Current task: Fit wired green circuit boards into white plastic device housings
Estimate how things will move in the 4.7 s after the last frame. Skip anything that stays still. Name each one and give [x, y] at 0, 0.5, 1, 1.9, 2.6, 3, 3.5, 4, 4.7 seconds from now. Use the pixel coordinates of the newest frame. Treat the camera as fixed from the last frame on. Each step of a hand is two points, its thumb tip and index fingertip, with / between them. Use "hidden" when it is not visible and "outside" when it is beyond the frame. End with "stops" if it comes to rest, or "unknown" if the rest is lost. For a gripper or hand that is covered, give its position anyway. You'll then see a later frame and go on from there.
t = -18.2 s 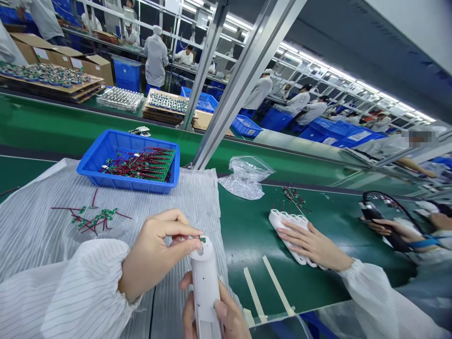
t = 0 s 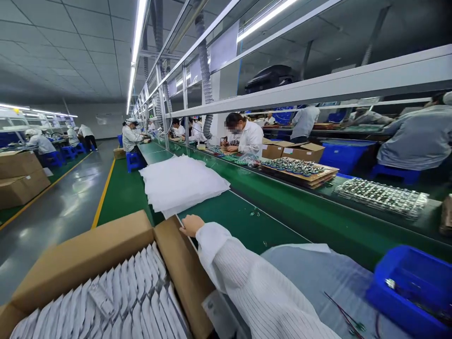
cardboard box of white housings: [117, 297] outside outside outside [87, 328] stops
clear plastic wrapping: hidden hidden hidden hidden outside outside outside [160, 331] [160, 320]
right hand: [178, 225]/[180, 221] outside/[166, 334] outside/[171, 334] unknown

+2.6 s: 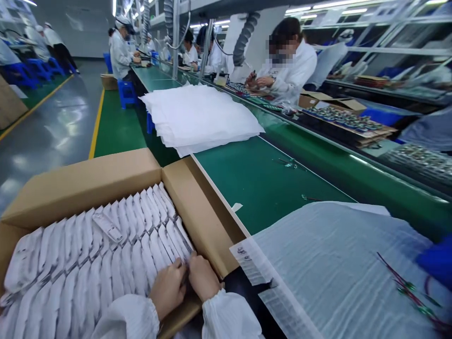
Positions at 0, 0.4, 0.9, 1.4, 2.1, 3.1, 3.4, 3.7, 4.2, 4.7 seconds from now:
clear plastic wrapping: [186, 271] [183, 269] [177, 272] [180, 262] [181, 254] [183, 254] [184, 266] [172, 255] [169, 230] [165, 227]
left hand: [180, 283]/[189, 272] [182, 275]/[184, 281] [177, 269]/[178, 271] [177, 264]/[178, 265] [179, 245]/[180, 247] [183, 251]/[183, 254] [182, 256]/[180, 259] [164, 240]/[164, 239] [168, 230]/[166, 228] [165, 222]/[163, 225]
right hand: [191, 264]/[192, 259] [190, 252]/[187, 249] [189, 246]/[185, 245] [188, 254]/[184, 248] [187, 256]/[184, 249] [192, 253]/[183, 242] [196, 270]/[185, 267] [191, 270]/[187, 267] [174, 228]/[175, 226] [164, 229]/[163, 229]

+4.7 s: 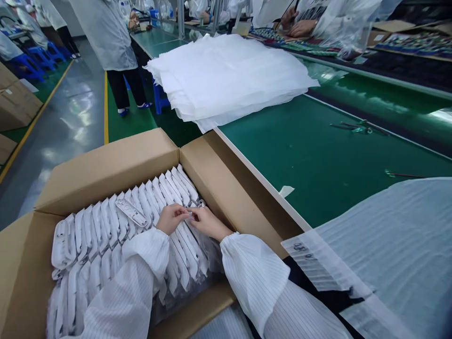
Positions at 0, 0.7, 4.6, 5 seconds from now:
clear plastic wrapping: [189, 217] [186, 217] [195, 229] [187, 228]
right hand: [189, 219]/[188, 219] [187, 213]/[191, 218] [210, 230]/[201, 225] [203, 228]/[192, 225]

